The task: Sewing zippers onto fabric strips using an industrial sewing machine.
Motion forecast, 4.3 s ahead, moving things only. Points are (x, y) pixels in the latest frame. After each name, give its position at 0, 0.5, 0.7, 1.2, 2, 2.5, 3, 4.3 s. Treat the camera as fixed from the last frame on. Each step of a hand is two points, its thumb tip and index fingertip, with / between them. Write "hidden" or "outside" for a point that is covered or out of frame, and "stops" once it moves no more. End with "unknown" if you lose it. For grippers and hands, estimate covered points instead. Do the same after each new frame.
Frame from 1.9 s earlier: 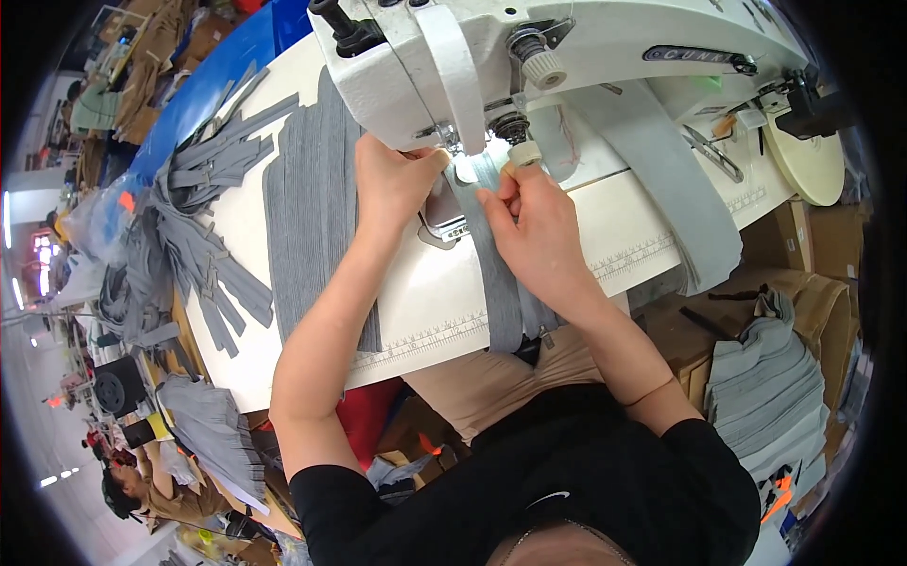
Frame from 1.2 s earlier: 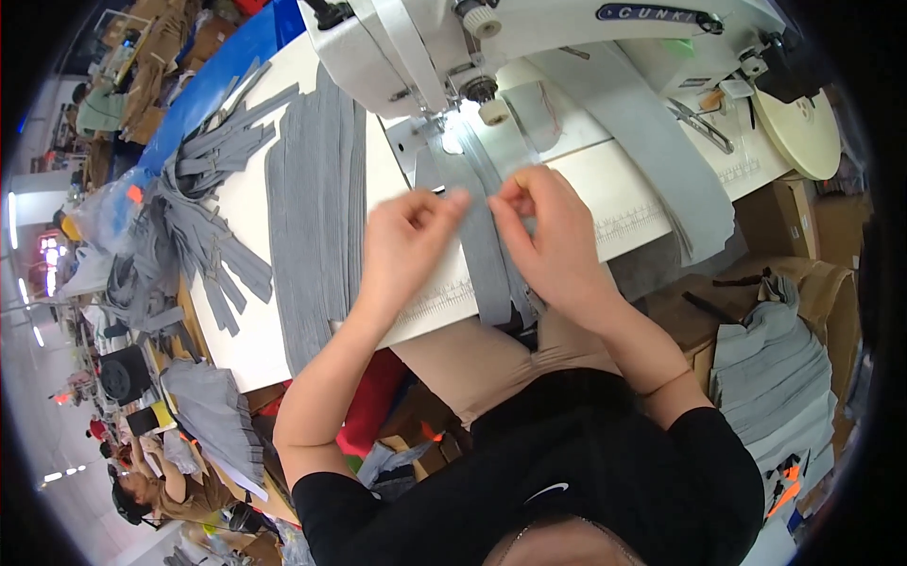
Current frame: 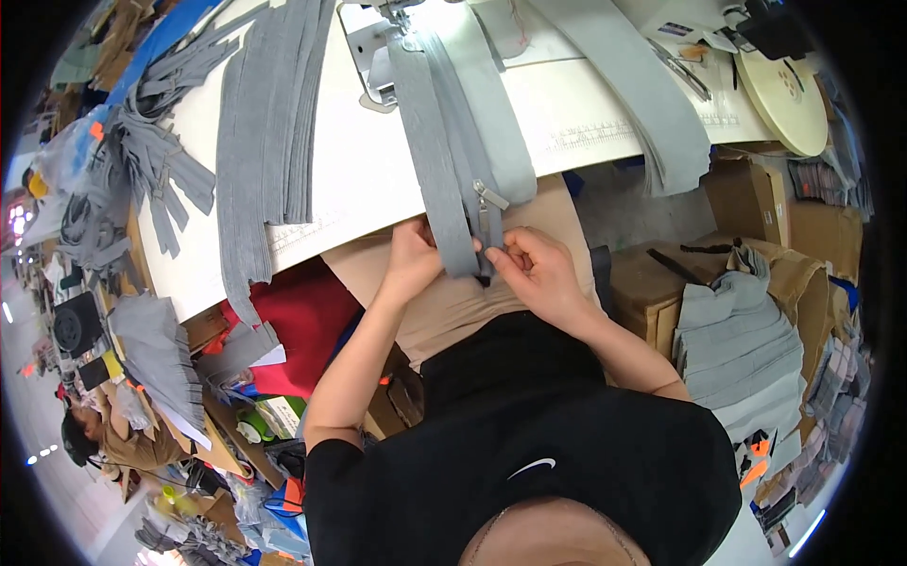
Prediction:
gray zipper on light gray fabric strip: (479, 141) (483, 168) (485, 171) (488, 170) (482, 168) (476, 161) (480, 155) (476, 103)
narrow dark gray fabric strip: (431, 158) (439, 183) (441, 190) (445, 195) (427, 185) (420, 140) (438, 129) (429, 117)
left hand: (473, 244)/(465, 221) (497, 267)/(492, 271) (499, 271)/(495, 271) (501, 276)/(500, 276) (470, 210)/(471, 220) (391, 135)/(390, 109) (404, 92)/(408, 81) (404, 92)/(406, 79)
right hand: (493, 255)/(506, 252) (510, 290)/(522, 283) (518, 315)/(524, 288) (528, 328)/(518, 320) (516, 336)/(508, 329) (511, 330)/(501, 323) (508, 328)/(498, 320) (483, 243)/(478, 232)

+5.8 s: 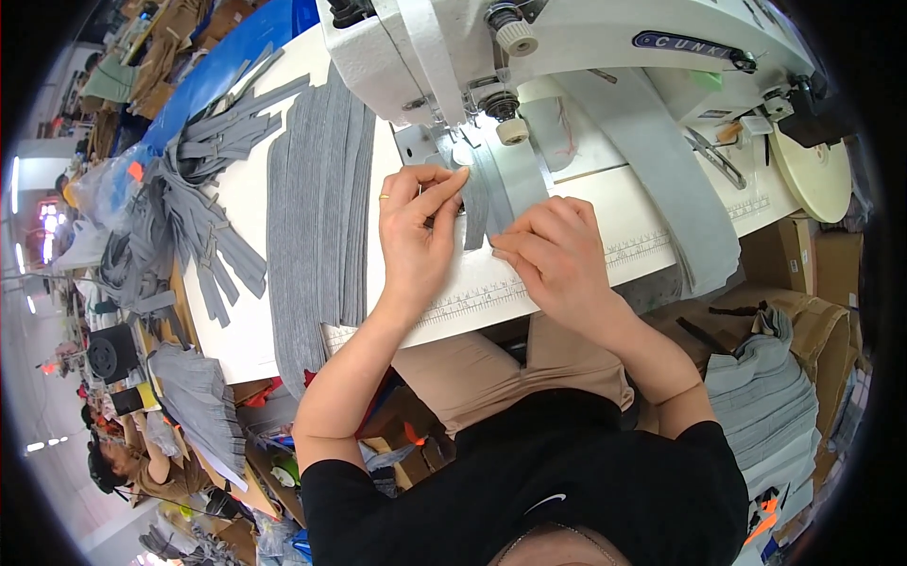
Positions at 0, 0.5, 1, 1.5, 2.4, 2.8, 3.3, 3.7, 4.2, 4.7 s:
gray zipper on light gray fabric strip: (507, 177) (504, 175) (492, 152) hidden hidden hidden hidden hidden hidden hidden
narrow dark gray fabric strip: (472, 191) (474, 186) (465, 158) hidden hidden hidden hidden hidden hidden hidden
wide light gray fabric strip: (669, 170) (669, 170) (669, 170) (646, 134) (646, 129) (647, 127) (540, 272) (552, 268) (547, 275) (529, 283)
left hand: (456, 201)/(465, 177) (457, 201)/(460, 180) (464, 196)/(465, 181) (466, 195)/(463, 181) (465, 196)/(466, 185) (503, 220)/(502, 209) (557, 226)/(562, 218) (424, 225)/(433, 223) (251, 241)/(238, 245) (227, 233)/(232, 225)
right hand: (507, 253)/(500, 242) (506, 249)/(504, 235) (495, 225)/(503, 215) (642, 156)/(647, 137) (662, 144)/(662, 138) (681, 162)/(692, 161) (572, 348)/(573, 323) (551, 229)/(563, 225) (551, 235)/(562, 232) (520, 265)/(525, 257)

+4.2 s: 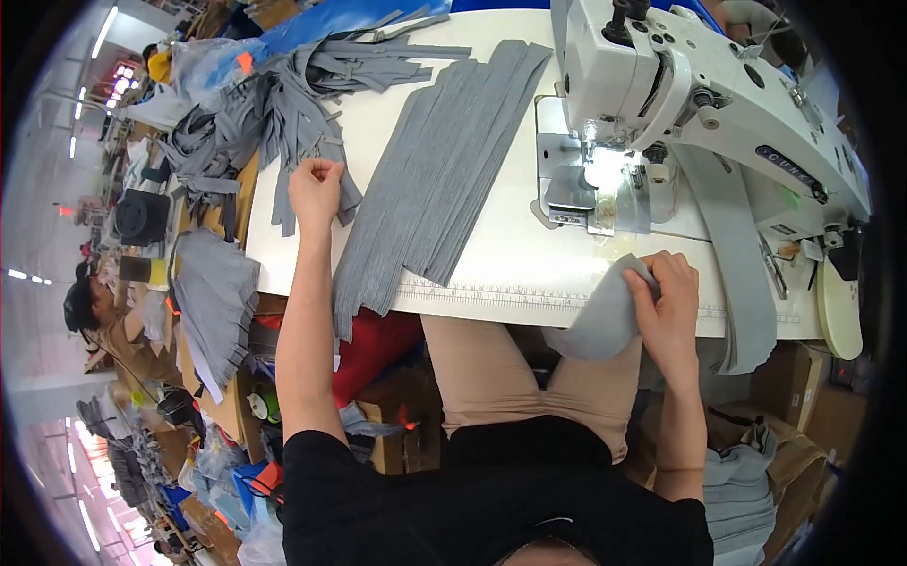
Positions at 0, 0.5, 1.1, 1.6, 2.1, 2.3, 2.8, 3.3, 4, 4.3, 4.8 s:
wide light gray fabric strip: (607, 311) (592, 313) (519, 323) (558, 386) (624, 333) (626, 297) (617, 309) (637, 307) (637, 312) (642, 303) (643, 310)
gray zipper with metal pulls: (329, 153) (338, 155) (453, 200) (511, 273) (595, 341) (602, 308) (611, 309) (621, 310) (615, 317) (611, 314) (611, 305)
left hand: (347, 169)/(331, 167) (340, 147)/(345, 143) (527, 229)/(533, 238) (481, 166)/(504, 169) (585, 342)/(589, 333) (586, 303)/(587, 298) (599, 300)/(596, 287) (607, 302)/(607, 297) (619, 283)/(617, 271) (616, 276)/(614, 265) (615, 275)/(614, 264)
right hand: (631, 275)/(641, 276) (606, 286)/(610, 282) (539, 304)/(545, 296) (563, 388)/(568, 383) (617, 324)/(615, 314) (636, 292)/(647, 266) (618, 281)/(629, 270) (633, 290)/(643, 284) (630, 272)/(643, 278) (631, 263)/(646, 271) (642, 265)/(645, 258)

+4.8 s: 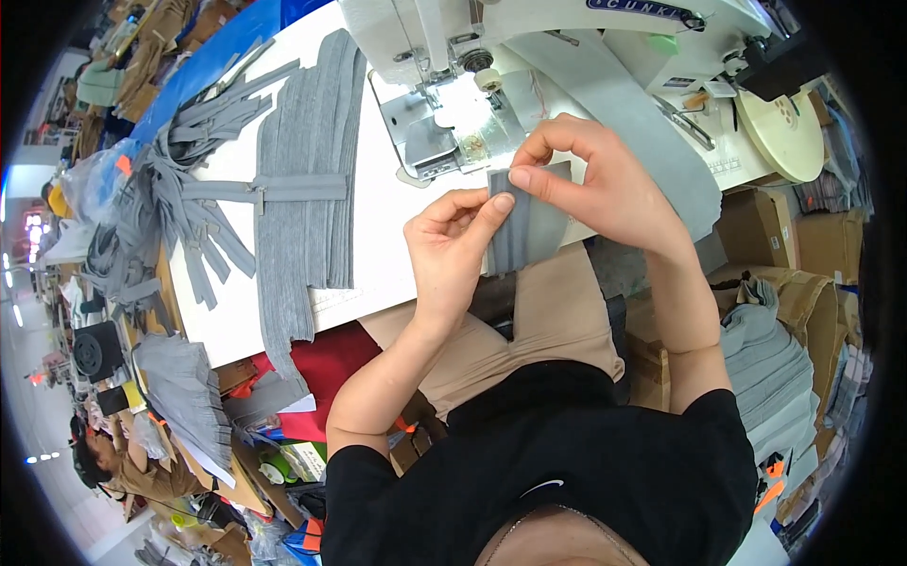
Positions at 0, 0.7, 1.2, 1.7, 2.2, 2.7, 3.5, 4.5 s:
wide light gray fabric strip: (547, 224) (533, 224) (531, 219) (533, 222) (521, 190) stops
gray zipper with metal pulls: (510, 233) (501, 229) (505, 222) (505, 221) (497, 200) stops
gray zipper with metal pulls: (256, 191) (256, 191) (256, 191) (256, 191) (248, 212) (232, 237) (241, 229) (237, 225)
narrow dark gray fabric strip: hidden hidden hidden hidden hidden (273, 215) (286, 219) (426, 230)
left hand: (504, 203)/(499, 193) (474, 194)/(473, 179) (473, 192)/(476, 183) (435, 181)/(434, 168) (252, 223)/(250, 198) (288, 234)/(256, 228) (294, 204)/(275, 208) (379, 153)/(372, 142)
right hand: (520, 179)/(524, 171) (469, 130)/(480, 127) (454, 106)/(475, 92) (456, 100)/(474, 94) (511, 115)/(521, 88) (554, 146)/(555, 115) (552, 159)/(552, 133) (475, 321)/(508, 322)

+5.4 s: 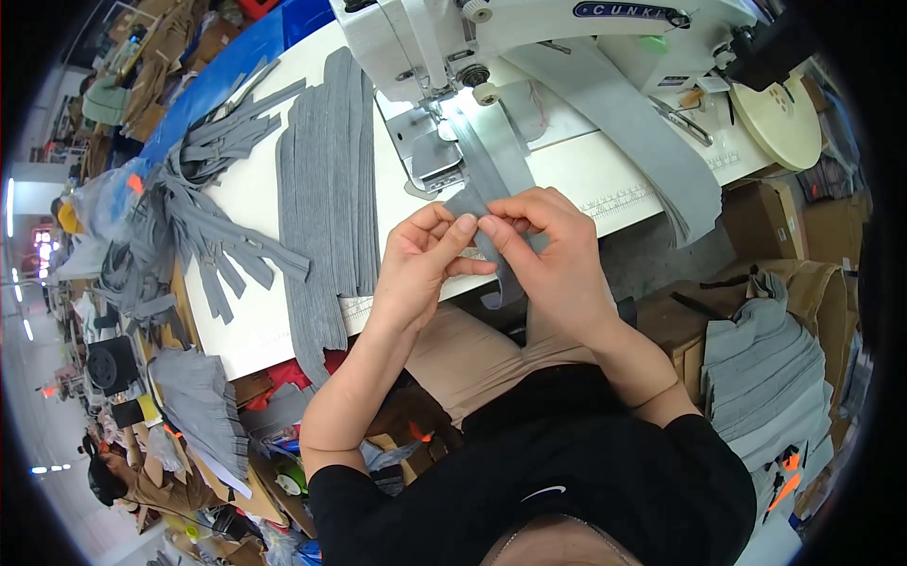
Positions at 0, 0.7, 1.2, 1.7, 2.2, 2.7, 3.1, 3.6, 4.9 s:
left hand: (466, 217)/(474, 220) (456, 172)/(464, 176) (440, 185)/(441, 164) (451, 198)/(447, 159) (436, 180)/(440, 157) (433, 177)/(437, 151) (431, 179)/(436, 150) (430, 175)/(433, 149) (429, 133)/(419, 130)
right hand: (489, 226)/(492, 213) (475, 219)/(483, 215) (459, 170)/(473, 165) (472, 169)/(479, 157) (470, 165)/(478, 158) (468, 178)/(477, 172) (476, 167)/(479, 161) (474, 163)/(477, 160) (465, 171)/(484, 169)

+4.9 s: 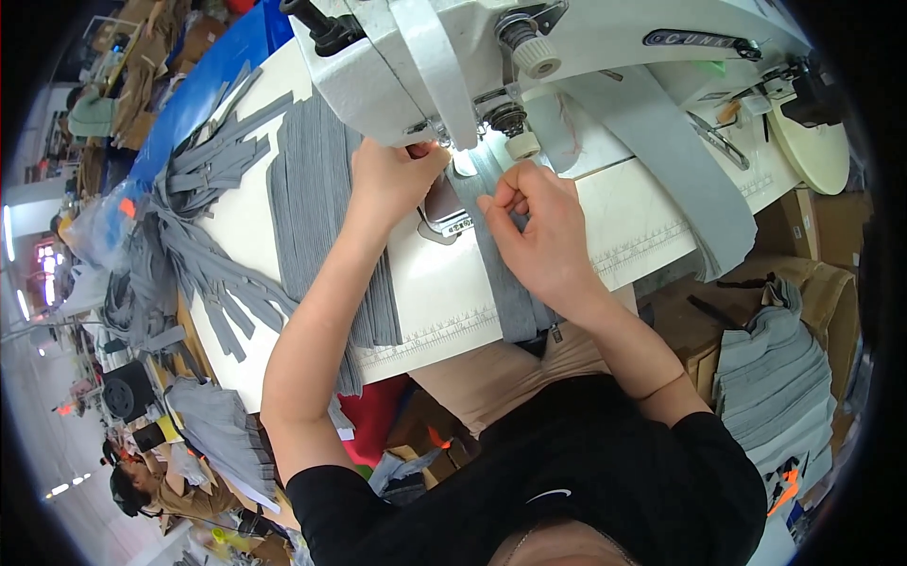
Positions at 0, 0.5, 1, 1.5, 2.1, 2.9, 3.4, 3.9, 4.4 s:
wide light gray fabric strip: (548, 311) (548, 282) (547, 255) (545, 231) (548, 236) (557, 277) (565, 301) (560, 294) (551, 278)
gray zipper with metal pulls: (541, 311) (541, 311) (541, 311) (519, 249) (515, 255) (522, 290) (527, 306) (531, 313) (523, 298)
narrow dark gray fabric strip: (496, 266) (494, 260) (503, 286) (461, 269) (468, 286) (488, 291) (494, 308) (474, 318) (467, 313)
left hand: (439, 152)/(427, 147) (432, 147)/(427, 142) (467, 225)/(444, 240) (454, 274)/(463, 278) (460, 337)/(490, 321) (548, 362)/(546, 361) (555, 375)/(552, 368) (514, 335)/(522, 327) (522, 326)/(512, 312)
right hand: (484, 204)/(506, 204) (482, 193)/(499, 195) (499, 214)/(514, 213) (537, 334)/(561, 317) (536, 341)/(555, 337) (558, 383)/(571, 378) (565, 412)/(580, 400) (572, 419)/(568, 418) (564, 414)/(560, 412)

